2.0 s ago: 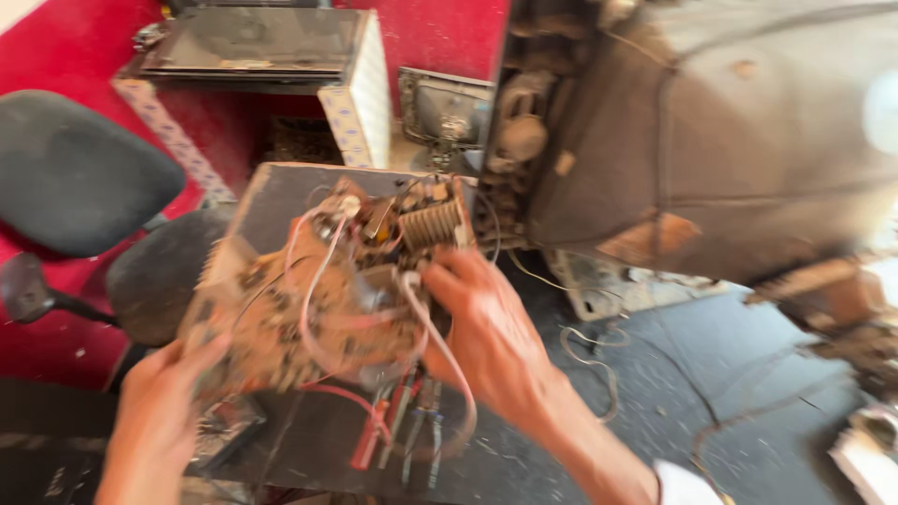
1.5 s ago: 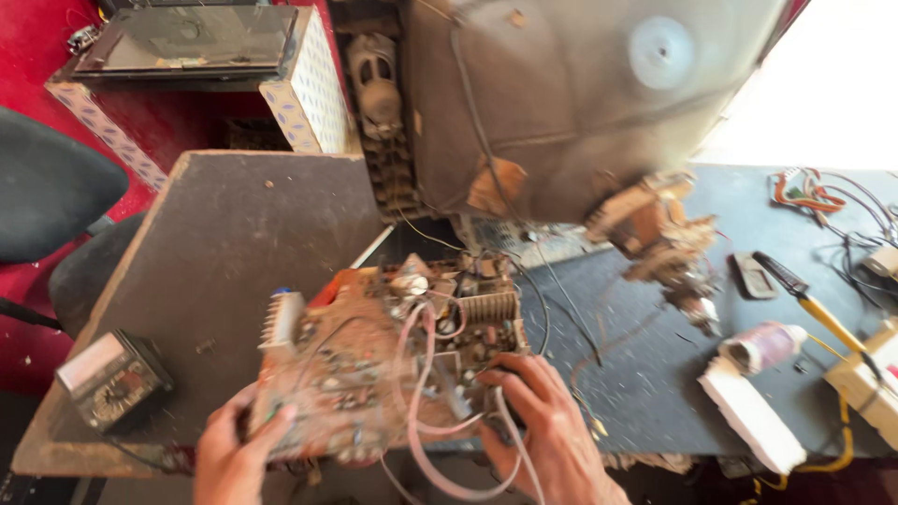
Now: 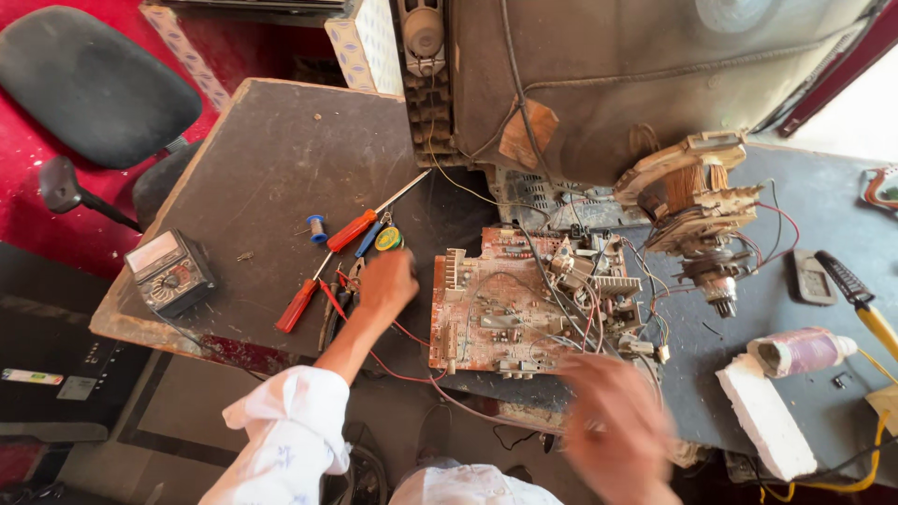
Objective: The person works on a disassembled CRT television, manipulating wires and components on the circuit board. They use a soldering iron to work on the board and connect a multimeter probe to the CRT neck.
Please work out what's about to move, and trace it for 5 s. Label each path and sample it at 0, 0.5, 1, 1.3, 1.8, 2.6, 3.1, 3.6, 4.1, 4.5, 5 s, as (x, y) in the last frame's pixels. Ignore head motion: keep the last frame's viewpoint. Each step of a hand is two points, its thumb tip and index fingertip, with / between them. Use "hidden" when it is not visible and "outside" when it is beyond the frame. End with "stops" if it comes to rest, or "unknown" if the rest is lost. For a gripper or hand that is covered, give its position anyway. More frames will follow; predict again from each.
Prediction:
black cable: hidden hidden hidden hidden hidden (465, 372) (485, 405) (696, 461) (684, 381) (671, 345) (662, 374)
left hand: (412, 267)/(409, 265) (406, 429)/(408, 418) (414, 388)/(421, 333) (404, 393)/(426, 341) (357, 355)/(388, 319) (441, 357)/(452, 321) (501, 365)/(510, 343) (499, 361)/(505, 341) (563, 397)/(559, 371) (625, 400)/(586, 343) (567, 377)/(563, 355)
right hand: (588, 391)/(569, 371) (531, 385)/(518, 371) outside/(517, 490) (443, 365)/(474, 330) (453, 312)/(471, 285) (476, 398)/(486, 363) (492, 455)/(487, 433) outside (712, 370)/(720, 351) (688, 291)/(689, 283) (653, 397)/(645, 379)

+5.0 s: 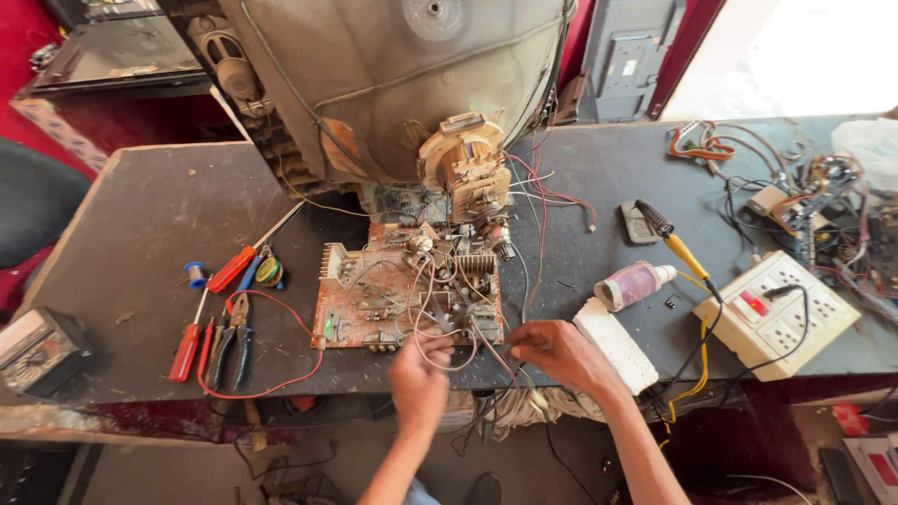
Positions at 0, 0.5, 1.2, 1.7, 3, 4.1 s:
small CRT neck socket board: (421, 247) (416, 241) (359, 268) (366, 348) (513, 344) (534, 348)
black cable: (522, 330) (523, 298) (525, 296) (523, 317) hidden hidden
left hand: (444, 352)/(437, 333) (426, 243)/(414, 254) (369, 282)/(353, 273) (382, 394)/(364, 318) (468, 353)/(458, 288) (468, 293)/(483, 281)
right hand: (516, 351)/(512, 338) (503, 311)/(523, 286) (491, 312)/(526, 271) (545, 240)/(554, 227) (523, 386)/(529, 303) (509, 372)/(553, 323)

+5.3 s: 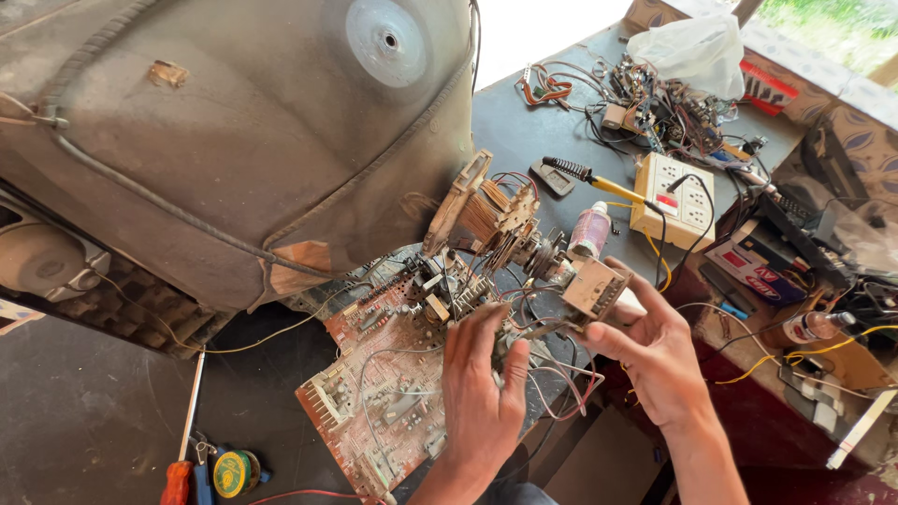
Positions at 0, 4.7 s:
right hand: (588, 330)/(603, 264) (590, 230)/(565, 228)

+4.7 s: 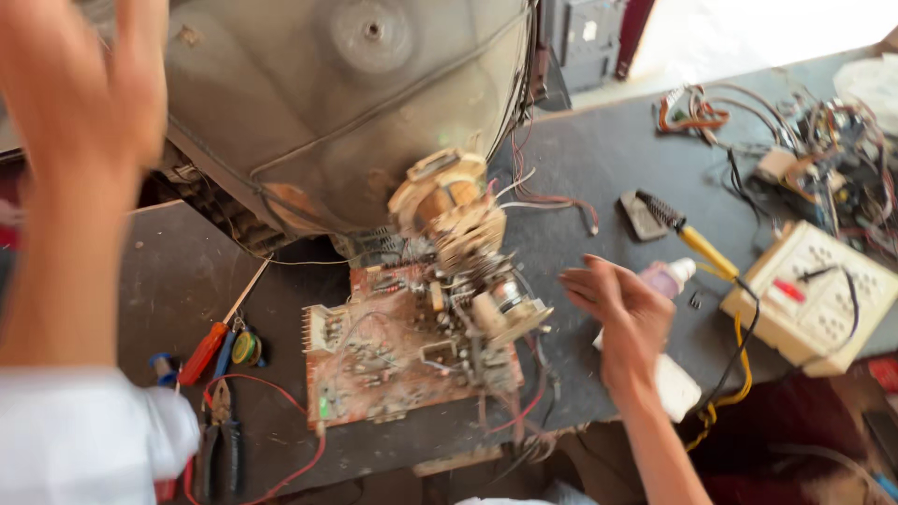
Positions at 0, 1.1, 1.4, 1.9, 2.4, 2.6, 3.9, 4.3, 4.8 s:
right hand: (597, 269)/(583, 260) (415, 251)/(400, 211) (396, 186)/(356, 207) (422, 184)/(403, 188) (484, 238)/(484, 228) (528, 283)/(527, 273) (511, 321)/(499, 308) (509, 319)/(503, 304) (519, 323)/(516, 306)

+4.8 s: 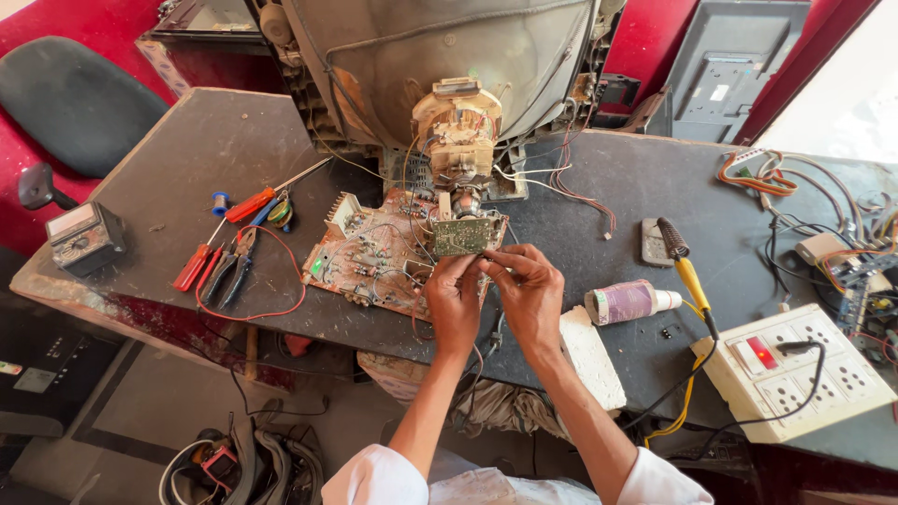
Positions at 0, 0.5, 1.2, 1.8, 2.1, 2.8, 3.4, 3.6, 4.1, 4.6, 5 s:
yellow soldering iron: (693, 285) (693, 285) (700, 281) (758, 332) (647, 357) (607, 345) (611, 343) (601, 354) (617, 337) stops
right hand: (484, 265)/(488, 251) (706, 301)/(676, 301) (720, 274)/(707, 276) (774, 348)/(793, 357) (649, 344)/(655, 328) (605, 337)/(604, 321) (608, 336)/(605, 316) (598, 341)/(599, 322) (615, 327)/(609, 310) (616, 327)/(608, 311) (622, 324)/(607, 312)

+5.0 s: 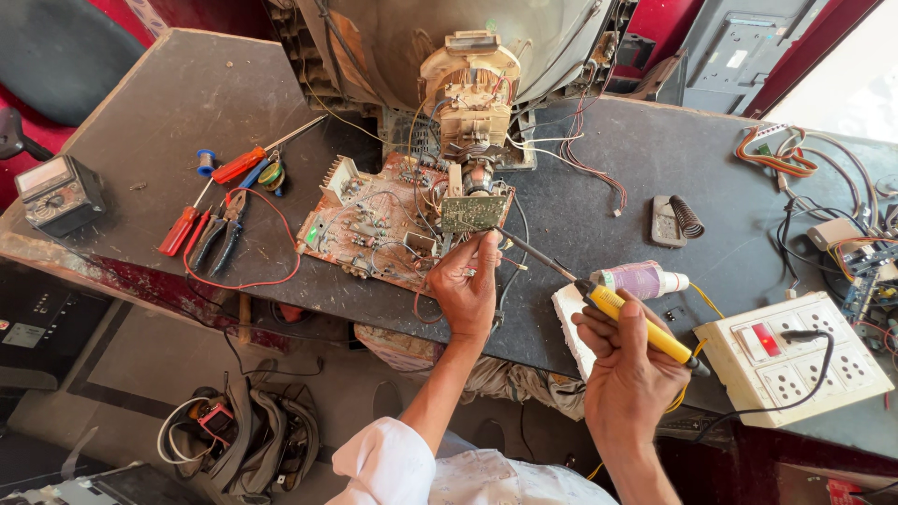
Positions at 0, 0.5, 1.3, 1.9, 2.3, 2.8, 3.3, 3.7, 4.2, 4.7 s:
yellow soldering iron: (631, 318) (634, 320) (768, 322) (759, 282) (739, 260) (708, 269) stops
black cable: (501, 304) (501, 304) (501, 304) (501, 304) (501, 304) (501, 304) (499, 344) (535, 345) (513, 345) hidden
left hand: (493, 236)/(493, 231) (494, 236)/(495, 232) (491, 237)/(491, 231) (441, 285)/(435, 267) (382, 322)/(374, 299) (387, 296)/(385, 267) (444, 291)/(442, 238) (409, 291)/(422, 254) (347, 209)/(345, 182) (286, 216)/(275, 180)
right hand: (636, 309)/(619, 295) (637, 309)/(619, 296) (778, 311)/(770, 304) (760, 270)/(756, 267) (755, 254)/(726, 246) (666, 271)/(654, 262) (506, 344)/(549, 336) (581, 329)/(599, 314) (554, 316)/(592, 305) (456, 321)/(512, 305)

